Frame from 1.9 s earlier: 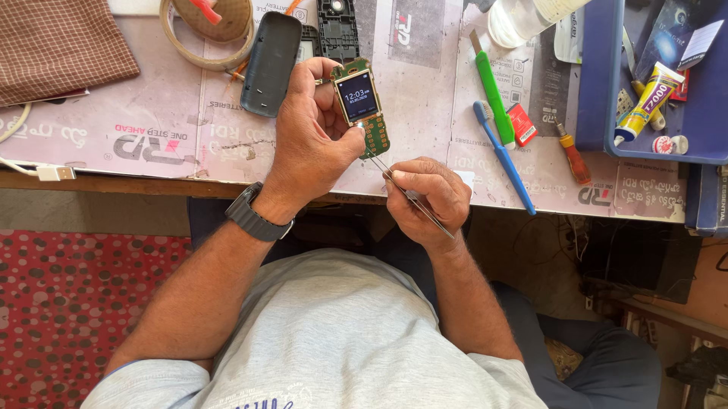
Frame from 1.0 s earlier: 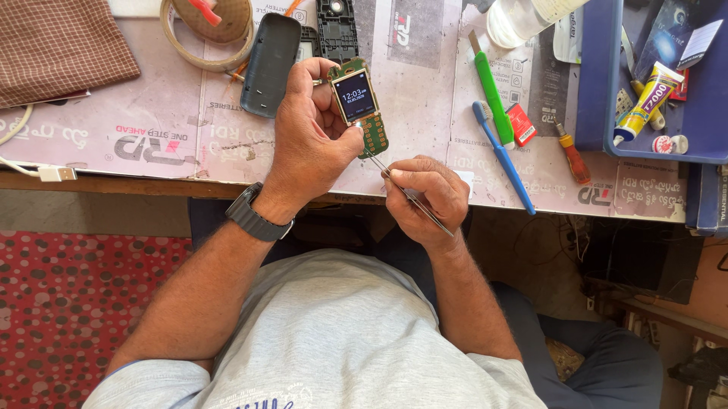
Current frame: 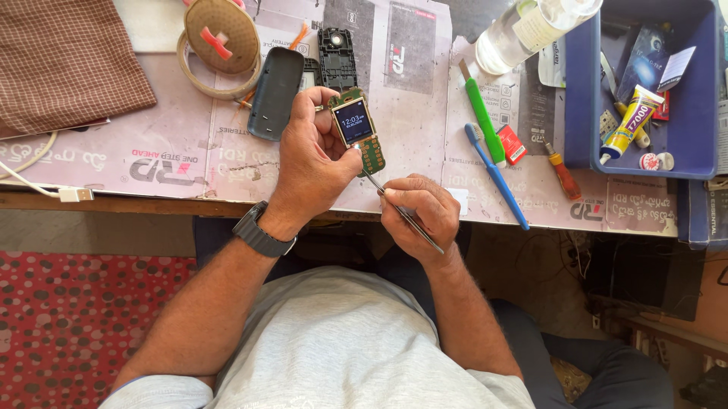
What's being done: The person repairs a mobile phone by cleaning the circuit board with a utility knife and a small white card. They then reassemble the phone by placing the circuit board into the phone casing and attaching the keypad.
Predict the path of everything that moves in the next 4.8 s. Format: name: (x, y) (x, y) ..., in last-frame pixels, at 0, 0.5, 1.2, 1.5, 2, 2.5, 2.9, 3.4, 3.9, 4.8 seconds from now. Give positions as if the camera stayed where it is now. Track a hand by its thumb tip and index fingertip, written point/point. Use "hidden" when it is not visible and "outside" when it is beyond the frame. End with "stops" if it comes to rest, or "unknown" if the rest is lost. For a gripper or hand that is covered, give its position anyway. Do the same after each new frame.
metal tweezers: (403, 212) (412, 205) (409, 205) (412, 210) (411, 208) (413, 206) (416, 202) (417, 202) (417, 203) (412, 209)
right hand: (383, 194)/(393, 191) (394, 188)/(407, 188) (392, 187)/(401, 188) (391, 187)/(402, 189) (390, 187)/(401, 189) (393, 185)/(406, 188) (396, 184)/(410, 185) (396, 184)/(409, 185) (398, 184)/(409, 185) (391, 188)/(404, 189)

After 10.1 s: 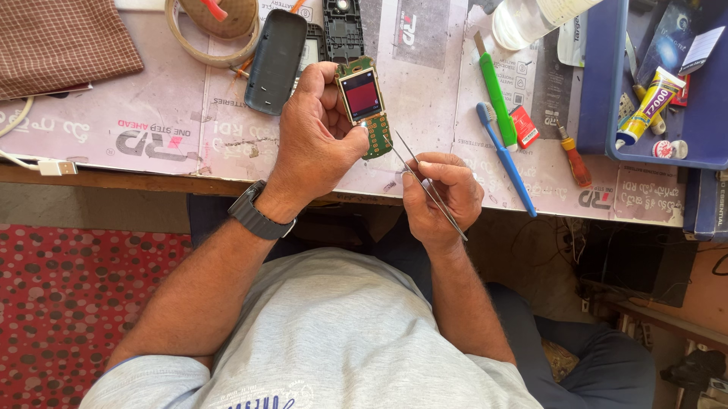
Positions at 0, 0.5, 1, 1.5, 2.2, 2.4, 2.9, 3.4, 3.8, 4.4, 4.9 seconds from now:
green phone circuit board with screen: (364, 107) (364, 104) (362, 104) (379, 116) (416, 103) (419, 103) (360, 86) (351, 113) (368, 131) (345, 126) (344, 127)
metal tweezers: (430, 189) (429, 185) (442, 119) (419, 118) stops
left hand: (366, 125)/(354, 77) (367, 121)/(355, 76) (366, 121)/(355, 73) (381, 134)/(376, 87) (410, 132)/(395, 70) (401, 141)/(396, 60) (349, 120)/(368, 70) (355, 150)/(352, 105) (377, 143)/(375, 110) (336, 114)/(361, 114) (339, 121)/(361, 113)
right hand: (408, 172)/(425, 166) (407, 171)/(426, 166) (445, 118)/(432, 106) (406, 130)/(386, 102) (500, 137)/(410, 93) (499, 136)/(413, 91) (406, 146)/(410, 114) (408, 141)/(416, 125) (380, 139)/(393, 108) (458, 204)/(461, 181) (457, 199)/(453, 179)

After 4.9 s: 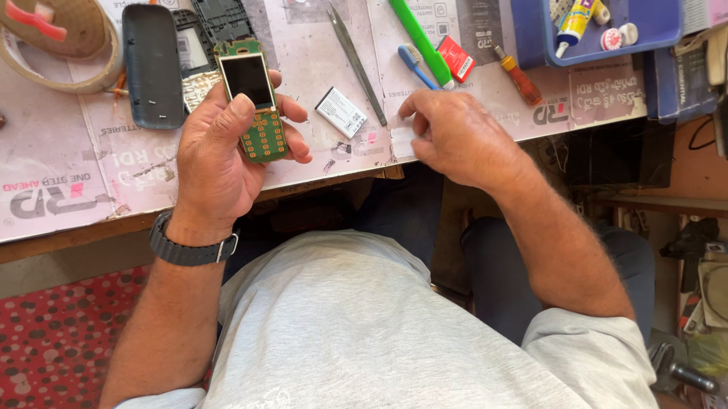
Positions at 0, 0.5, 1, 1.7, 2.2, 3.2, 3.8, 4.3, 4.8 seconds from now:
green phone circuit board with screen: (251, 102) (258, 103) (278, 128) (286, 135) (243, 149) (277, 145) (279, 141) (291, 165) (292, 233)
small white card: (403, 142) (400, 145) (396, 142) (409, 178) (406, 106) (392, 88) (387, 93) (404, 130) (414, 124)
left hand: (237, 98)/(269, 77) (247, 102)/(278, 78) (303, 141)/(302, 116) (256, 114)/(309, 117) (225, 143)/(282, 147) (221, 92)/(350, 122) (224, 87)/(353, 121) (252, 117)/(357, 145) (255, 187)/(345, 225)
right hand: (419, 138)/(409, 116) (409, 137)/(407, 130) (401, 151)/(391, 108) (428, 164)/(421, 162) (398, 106)/(412, 103) (395, 93)/(408, 74) (392, 93)/(400, 84) (400, 130)/(409, 106) (338, 196)/(328, 166)

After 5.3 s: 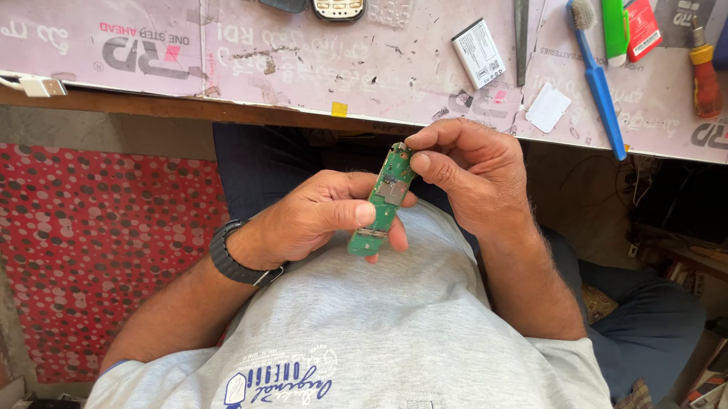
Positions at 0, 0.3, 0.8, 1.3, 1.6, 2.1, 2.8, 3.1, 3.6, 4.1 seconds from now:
green phone circuit board with screen: (383, 199) (385, 200) (386, 200) (371, 186) (373, 166) (405, 144) (372, 134) (375, 146) (369, 151) (390, 187)
green utility knife: (613, 23) (613, 23) (613, 23) (613, 23) (613, 23) (613, 23) (613, 23) outside (720, 221) (521, 259)
left hand: (368, 208)/(409, 203) (372, 220)/(409, 198) (376, 228)/(404, 195) (367, 169)/(412, 143) (353, 112)/(421, 136) (387, 70)/(457, 104) (337, 57)/(411, 93) (342, 58)/(412, 100) (326, 55)/(405, 107) (366, 98)/(430, 158)
right hand: (420, 162)/(417, 142) (420, 160)/(415, 142) (415, 159)/(411, 146) (407, 157)/(413, 137) (614, 95)/(640, 80) (539, 7)/outside outside outside (637, 213)/(630, 149) (459, 235)/(480, 208)

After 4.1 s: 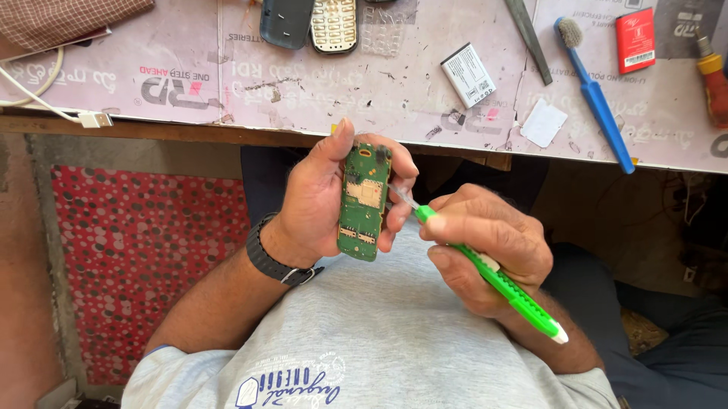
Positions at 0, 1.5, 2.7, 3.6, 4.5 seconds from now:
green phone circuit board with screen: (364, 200) (389, 209) (397, 209) (383, 188) (385, 185)
green utility knife: (483, 267) (495, 271) (515, 254) (451, 281) (463, 268)
left hand: (336, 120)/(402, 171) (367, 185)/(427, 200) (380, 201)/(435, 196) (348, 124)/(404, 144) (351, 145)/(391, 143)
right hand: (429, 244)/(435, 217) (446, 248)/(453, 237) (443, 234)/(451, 226) (399, 228)/(415, 230) (400, 222)/(423, 221)

